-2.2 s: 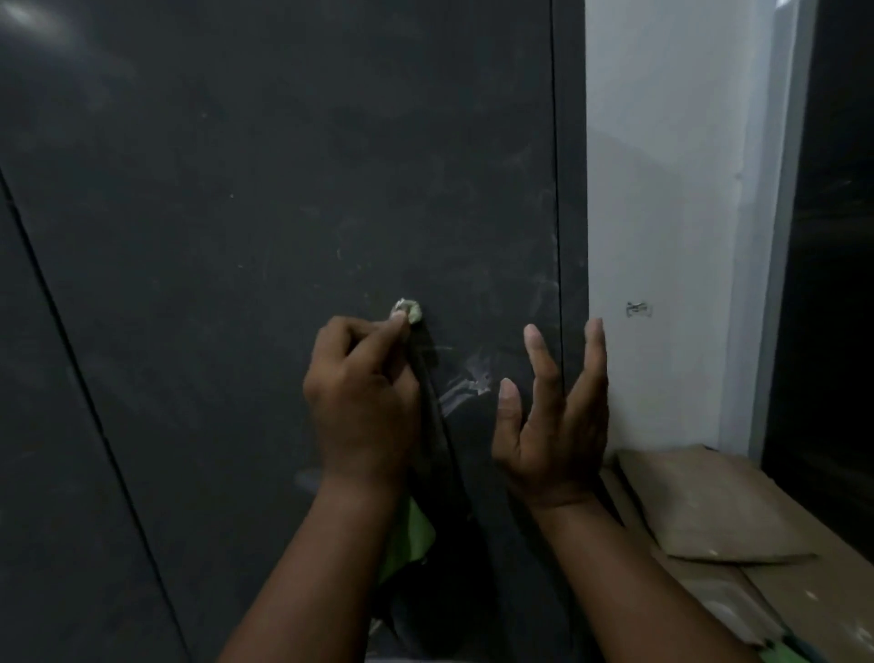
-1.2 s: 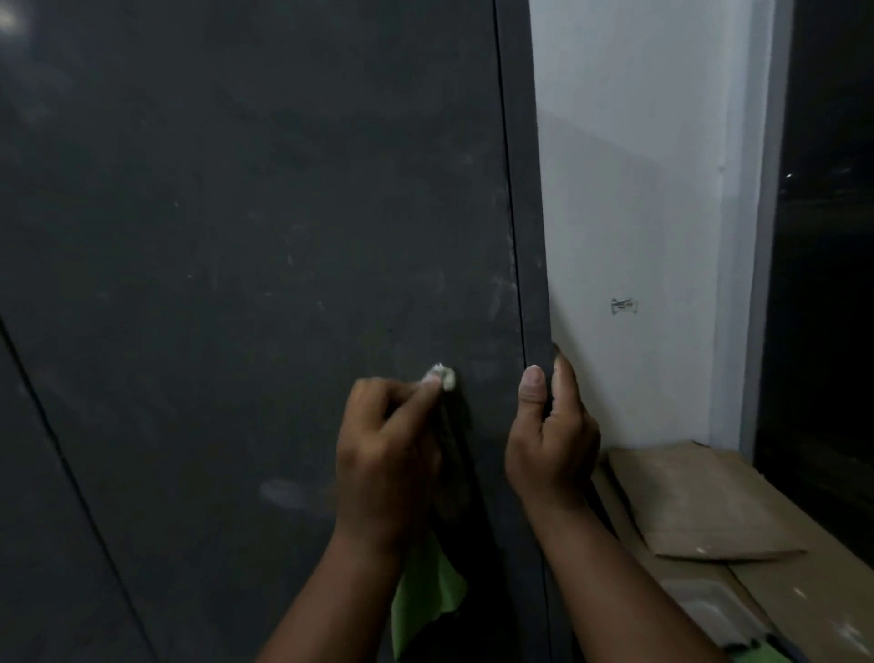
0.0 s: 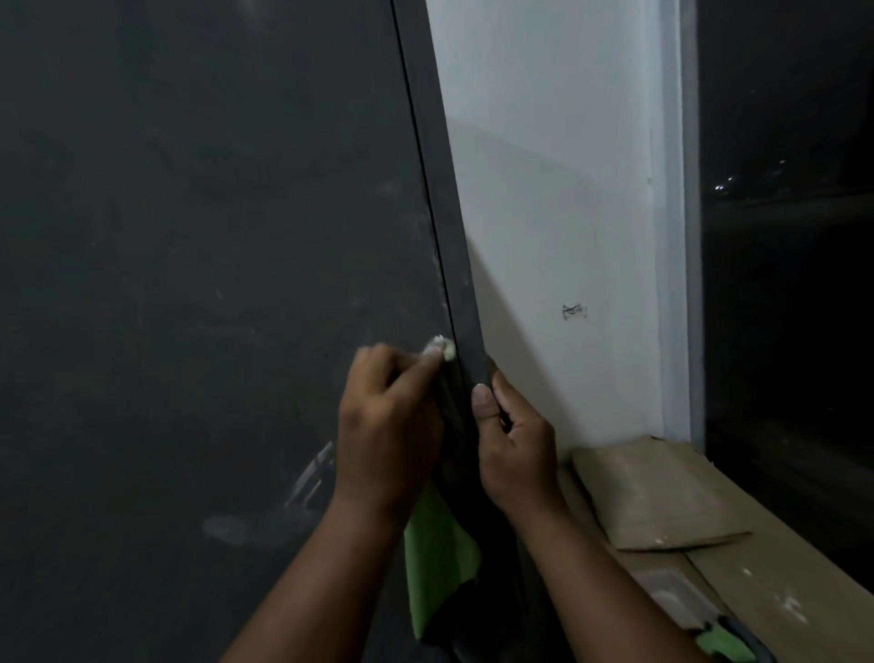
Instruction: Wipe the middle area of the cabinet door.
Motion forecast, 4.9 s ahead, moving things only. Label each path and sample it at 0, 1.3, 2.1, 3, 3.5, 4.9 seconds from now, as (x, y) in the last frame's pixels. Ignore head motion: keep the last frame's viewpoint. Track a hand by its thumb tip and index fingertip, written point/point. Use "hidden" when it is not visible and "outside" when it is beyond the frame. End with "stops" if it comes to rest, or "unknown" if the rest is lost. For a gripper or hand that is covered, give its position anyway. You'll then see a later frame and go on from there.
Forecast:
green and dark grey cleaning cloth: (442, 526) (402, 388) (430, 510) (455, 602) (444, 586) (304, 607)
left hand: (427, 367)/(427, 360) (369, 202)/(377, 180) (429, 336)/(427, 330) (449, 440)/(445, 434) (429, 428)/(424, 415) (262, 446)/(271, 421)
right hand: (477, 390)/(482, 364) (469, 331)/(477, 304) (479, 367)/(483, 342) (501, 408)/(495, 373) (498, 412)/(498, 379) (406, 441)/(432, 377)

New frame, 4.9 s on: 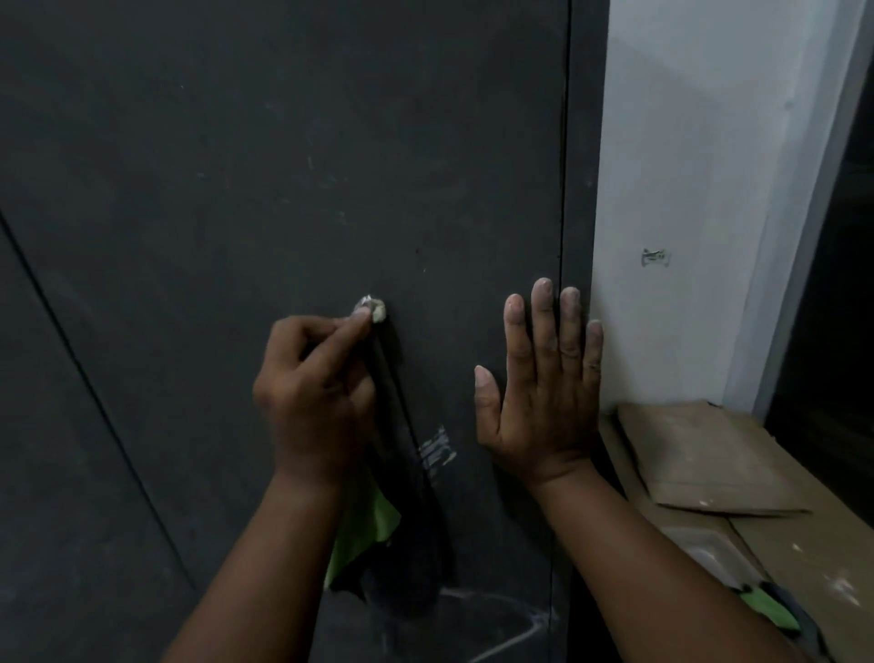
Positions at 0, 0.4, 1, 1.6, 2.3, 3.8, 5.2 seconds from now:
green and dark grey cleaning cloth: (376, 499) (376, 532) (368, 581) (344, 518) (299, 554) (250, 532) (365, 499)
left hand: (340, 341)/(352, 316) (358, 377)/(361, 356) (358, 438)/(368, 419) (217, 336)/(192, 293) (197, 326)/(126, 262) (206, 329)/(130, 263) (272, 314)/(212, 249)
right hand: (486, 359)/(526, 294) (479, 378)/(509, 312) (441, 440)/(459, 387) (377, 349)/(395, 324) (327, 404)/(323, 388) (292, 399)/(291, 386) (404, 367)/(410, 356)

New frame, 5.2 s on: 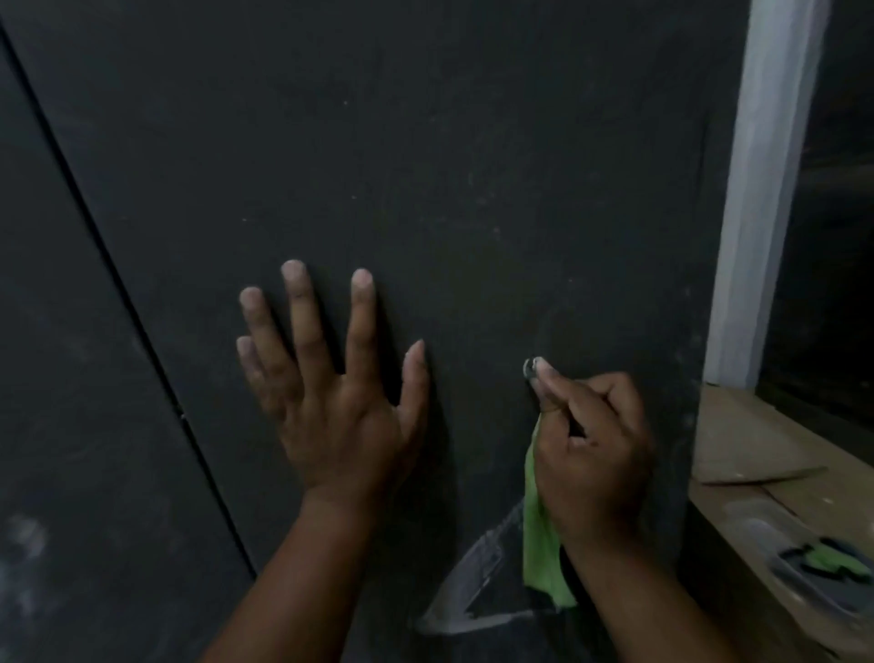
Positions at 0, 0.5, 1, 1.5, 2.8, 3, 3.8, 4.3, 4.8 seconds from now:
green and dark grey cleaning cloth: (539, 526) (652, 521) (654, 524) (655, 497) (590, 514) (531, 544) (448, 579) (437, 558) (405, 572)
left hand: (409, 343)/(347, 279) (544, 307)/(512, 235) (549, 324)/(535, 251) (547, 323)/(534, 250) (471, 351)/(445, 288) (411, 351)/(366, 290) (288, 371)/(234, 303) (255, 375)/(200, 306) (252, 376)/(196, 306)
right hand: (546, 382)/(550, 370) (680, 393)/(690, 382) (687, 395)/(697, 385) (665, 356)/(677, 344) (580, 357)/(584, 345) (524, 404)/(519, 391) (452, 422)/(447, 412) (432, 402)/(426, 397) (383, 413)/(376, 404)

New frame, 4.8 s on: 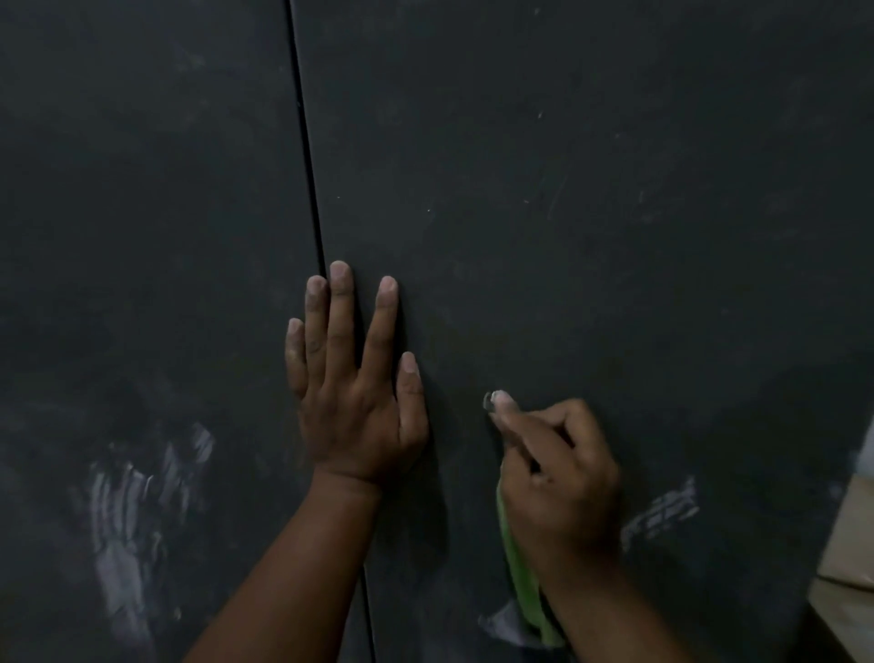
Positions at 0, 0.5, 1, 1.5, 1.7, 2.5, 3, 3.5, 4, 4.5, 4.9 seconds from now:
green and dark grey cleaning cloth: (516, 561) (457, 556) (412, 537) (366, 532) (419, 531) (315, 490) (273, 497) (277, 509) (291, 544) (313, 591) (277, 575)
left hand: (401, 349)/(372, 279) (381, 347)/(337, 281) (306, 317)/(269, 253) (309, 325)/(271, 253) (289, 338)/(263, 265) (279, 339)/(242, 265) (271, 342)/(242, 269) (273, 345)/(241, 271) (277, 350)/(244, 278) (273, 352)/(241, 283) (252, 352)/(223, 288)
right hand: (512, 407)/(504, 397) (460, 398)/(449, 385) (430, 400)/(416, 379) (393, 396)/(388, 378) (468, 376)/(465, 361) (348, 332)/(348, 318) (322, 333)/(327, 329) (329, 354)/(331, 344) (329, 400)/(326, 386) (340, 461)/(330, 439) (310, 435)/(293, 416)

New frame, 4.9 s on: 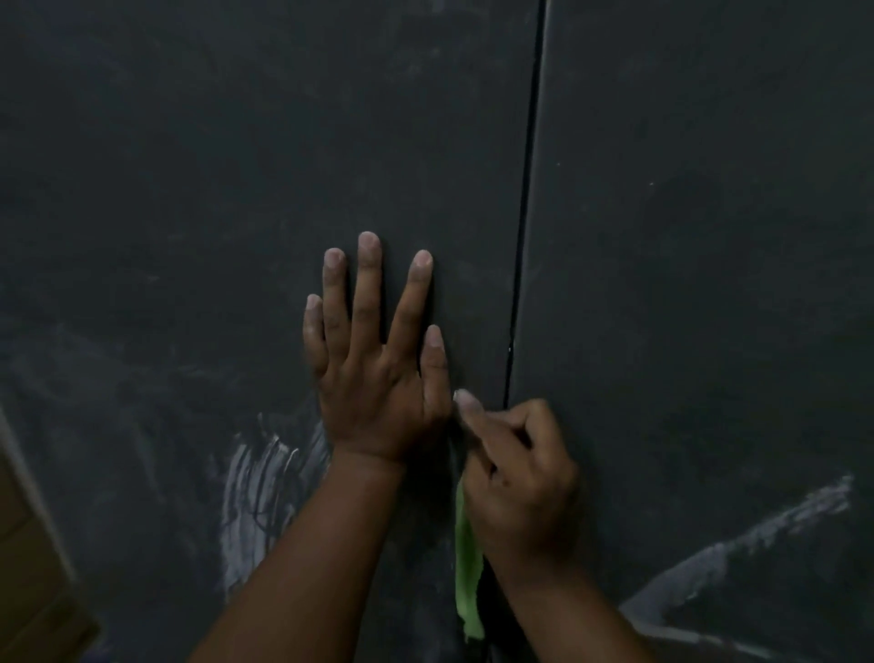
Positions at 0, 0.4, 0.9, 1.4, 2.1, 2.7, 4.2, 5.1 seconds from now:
green and dark grey cleaning cloth: (467, 554) (431, 532) (331, 539) (318, 511) (304, 533) (300, 544) (363, 585) (413, 591)
left hand: (426, 326)/(406, 256) (382, 372)/(362, 307) (269, 354)/(251, 286) (269, 355)/(246, 284) (263, 358)/(244, 289) (259, 362)/(242, 292) (260, 389)/(236, 321) (302, 381)/(265, 315)
right hand: (476, 414)/(464, 394) (443, 370)/(438, 358) (371, 391)/(373, 371) (352, 368)/(353, 354) (363, 406)/(355, 389) (363, 401)/(356, 385) (437, 469)/(430, 446) (481, 462)/(485, 451)

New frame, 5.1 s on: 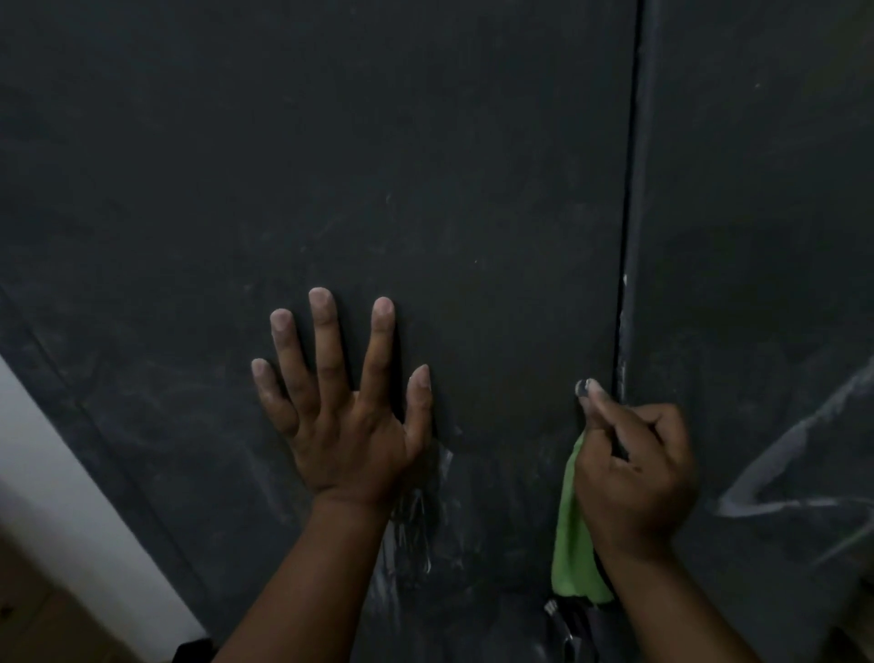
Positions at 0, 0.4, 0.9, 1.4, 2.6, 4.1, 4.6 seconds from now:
green and dark grey cleaning cloth: (571, 530) (579, 539) (569, 523) (575, 433) (570, 474) (419, 563) (389, 547)
left hand: (410, 363)/(367, 302) (412, 367)/(367, 305) (411, 368)/(367, 305) (424, 330)/(385, 267) (420, 347)/(385, 281) (290, 397)/(244, 335) (272, 422)/(234, 361)
right hand: (597, 399)/(600, 388) (614, 412)/(621, 400) (613, 395)/(623, 385) (625, 273)/(630, 267) (613, 328)/(616, 325) (434, 424)/(432, 405) (409, 395)/(412, 380)

